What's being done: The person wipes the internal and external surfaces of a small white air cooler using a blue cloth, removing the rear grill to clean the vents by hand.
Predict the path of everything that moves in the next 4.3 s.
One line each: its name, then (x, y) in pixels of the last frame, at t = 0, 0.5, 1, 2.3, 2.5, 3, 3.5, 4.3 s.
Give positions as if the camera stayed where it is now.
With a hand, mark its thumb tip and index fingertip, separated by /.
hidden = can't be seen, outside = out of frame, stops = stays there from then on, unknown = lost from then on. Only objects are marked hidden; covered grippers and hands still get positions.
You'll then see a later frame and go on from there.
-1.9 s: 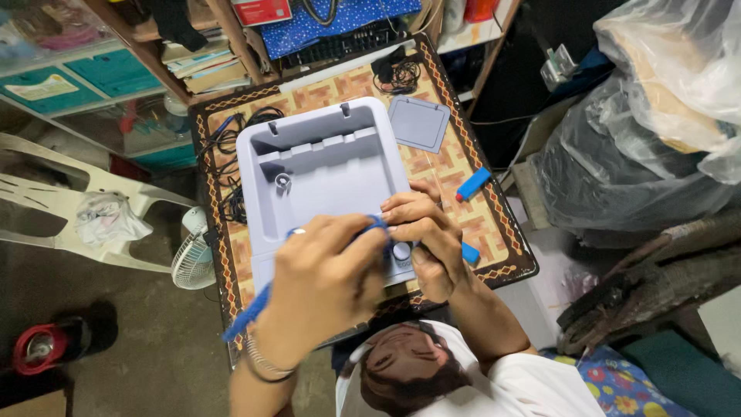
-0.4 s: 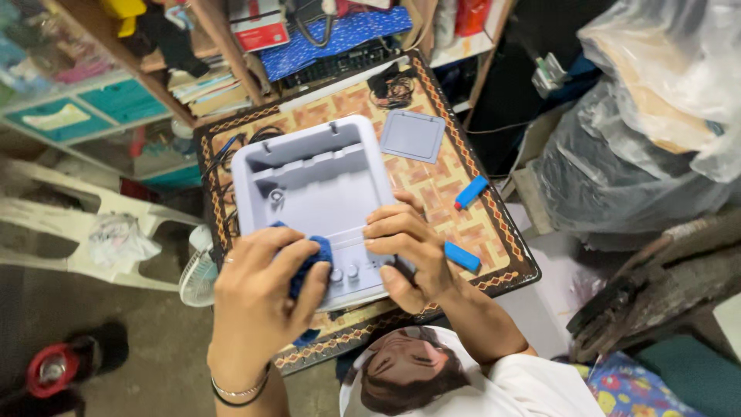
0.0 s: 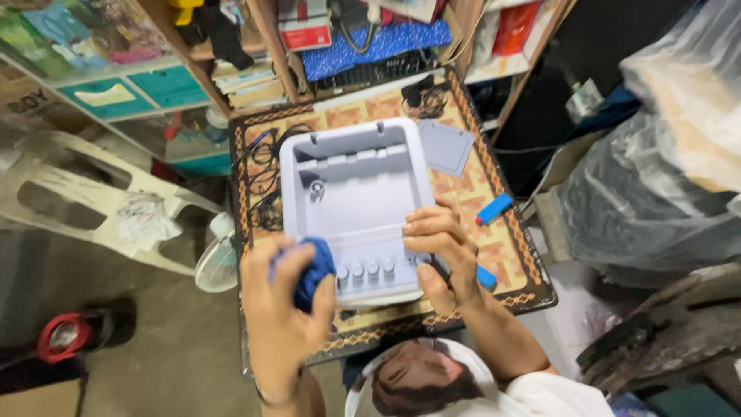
small white and lavender air cooler: (357, 213) (359, 216) (349, 209) (378, 211) (384, 217) (369, 224) (366, 201) (365, 215)
blue cloth: (313, 272) (308, 291) (381, 245) (371, 249) (361, 245) (362, 247) (358, 233) (325, 201)
left hand: (328, 278)/(307, 249) (365, 221)/(362, 218) (391, 263)/(383, 215) (361, 229)/(361, 174) (340, 186)/(344, 155) (346, 196)/(349, 182) (310, 164)/(306, 122) (282, 192)/(296, 178)
right hand: (422, 266)/(410, 242) (420, 273)/(408, 246) (412, 276)/(403, 248) (392, 183)/(393, 173) (395, 204)/(391, 193) (383, 191)/(383, 183) (353, 232)/(345, 183) (340, 226)/(320, 201)

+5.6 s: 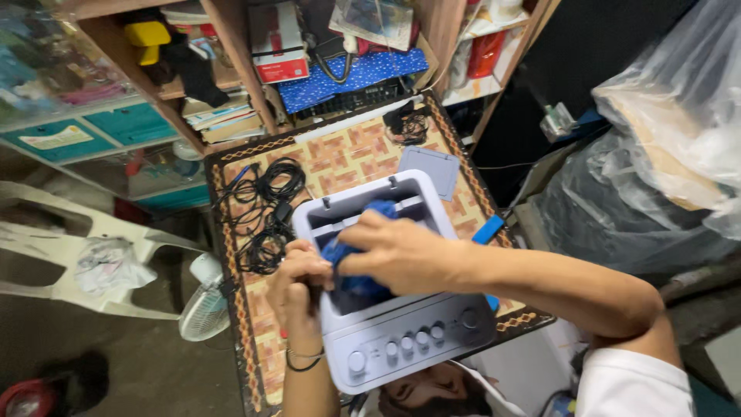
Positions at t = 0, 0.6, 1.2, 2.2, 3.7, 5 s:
blue cloth: (359, 257) (391, 251) (393, 256) (362, 259) (414, 209) (464, 204)
left hand: (297, 290)/(325, 269) (311, 287)/(332, 271) (314, 286)/(333, 275) (313, 290)/(334, 278) (316, 289)/(336, 279) (322, 289)/(342, 279)
right hand: (373, 270)/(347, 268) (411, 281)/(385, 251) (421, 265)/(397, 261) (387, 279)/(360, 262) (364, 272)/(346, 241) (407, 235)/(409, 225)

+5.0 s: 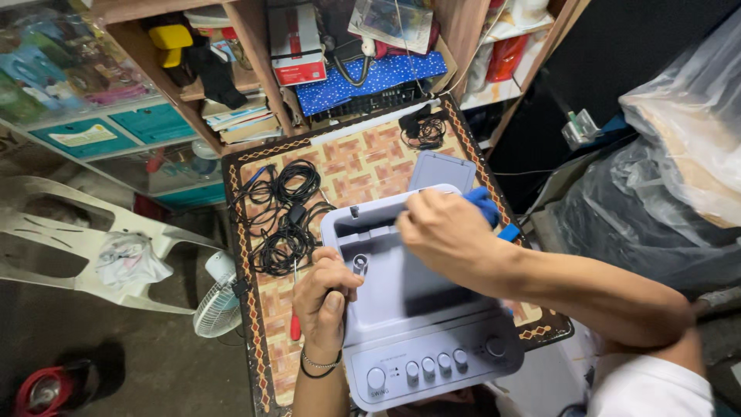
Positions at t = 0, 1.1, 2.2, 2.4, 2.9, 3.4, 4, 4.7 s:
small white and lavender air cooler: (417, 295) (418, 297) (408, 282) (413, 263) (417, 250) (417, 252) (420, 244) (441, 222)
blue cloth: (480, 206) (403, 270) (372, 289) (383, 275) (341, 288) (396, 315) (403, 303) (402, 246)
left hand: (336, 293)/(356, 282) (335, 297)/(355, 285) (356, 332)/(361, 298) (388, 317)/(351, 272) (346, 308)/(316, 280) (407, 344)/(410, 336) (421, 323)/(401, 305) (433, 263)/(410, 244)
right hand: (420, 236)/(423, 226) (447, 286)/(416, 269) (419, 295)/(385, 290) (432, 288)/(378, 265) (438, 343)/(426, 269) (441, 331)/(427, 295) (456, 292)/(441, 272) (486, 221)/(470, 208)

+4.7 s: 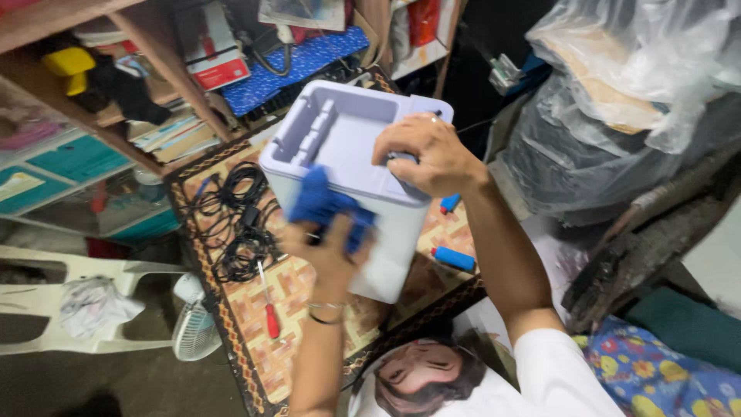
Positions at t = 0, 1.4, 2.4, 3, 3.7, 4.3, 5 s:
small white and lavender air cooler: (359, 180) (355, 188) (373, 173) (378, 180) stops
blue cloth: (330, 211) (306, 215) (344, 205) (314, 220) (317, 243) (347, 252) (349, 253)
left hand: (365, 222)/(335, 207) (329, 209)/(273, 195) (356, 202)/(332, 186) (315, 213)/(303, 207) (318, 233)/(314, 227) (353, 255)/(344, 238) (356, 251)/(343, 236)
right hand: (395, 168)/(380, 160) (379, 223)/(365, 191) (388, 177)/(381, 151) (384, 179)/(384, 156) (383, 168)/(387, 167) (389, 175)/(383, 167) (393, 197)/(399, 159)

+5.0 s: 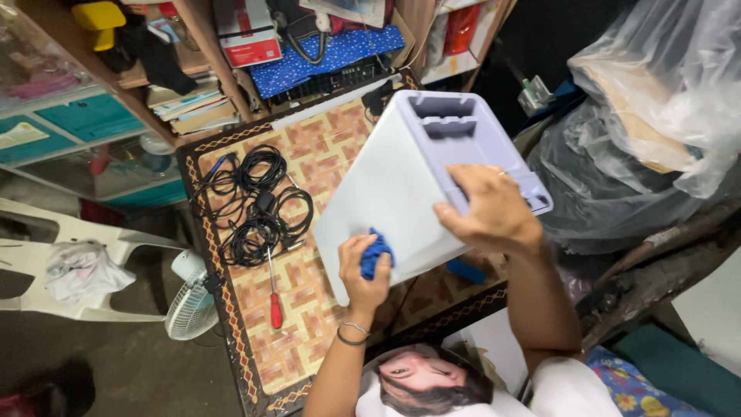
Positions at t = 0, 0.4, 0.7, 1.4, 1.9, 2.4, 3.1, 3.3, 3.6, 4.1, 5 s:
small white and lavender air cooler: (419, 189) (434, 193) (426, 193) (421, 198) (422, 198) (440, 201) (449, 197) (446, 197) (436, 199) (416, 194) (402, 192)
blue cloth: (375, 255) (343, 262) (389, 258) (385, 259) (319, 239) (386, 183) (422, 139) (370, 159) (432, 175) (395, 209) (351, 256)
left hand: (383, 254)/(371, 237) (351, 255)/(342, 250) (396, 263)/(379, 241) (395, 261)/(377, 244) (323, 229)/(310, 227) (394, 184)/(390, 169) (427, 143)/(426, 121) (377, 154)/(377, 143) (430, 174)/(430, 145) (400, 212)/(401, 189) (350, 258)/(342, 241)
right hand: (439, 206)/(447, 168) (446, 210)/(444, 177) (453, 205)/(452, 175) (467, 204)/(467, 171) (464, 203)/(459, 175) (472, 212)/(477, 187) (451, 220)/(463, 183) (447, 250)/(460, 186) (430, 266)/(436, 186) (413, 267)/(428, 194) (396, 262)/(419, 193)

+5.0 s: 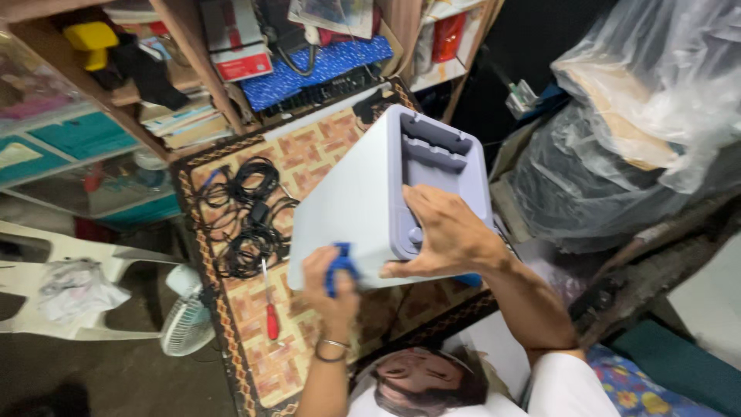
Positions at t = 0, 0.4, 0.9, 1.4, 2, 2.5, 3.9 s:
small white and lavender air cooler: (388, 203) (365, 207) (376, 207) (373, 205) (369, 207) stops
blue cloth: (340, 269) (362, 286) (329, 266) (322, 269) (325, 274) (316, 272) (315, 269)
left hand: (340, 271)/(331, 254) (372, 289)/(350, 272) (339, 264)/(319, 253) (333, 266)/(314, 253) (346, 273)/(325, 263) (333, 268)/(315, 259) (330, 268)/(314, 258)
right hand: (385, 273)/(404, 203) (363, 271)/(386, 205) (350, 266)/(386, 214) (341, 259)/(377, 208) (333, 260)/(367, 210) stops

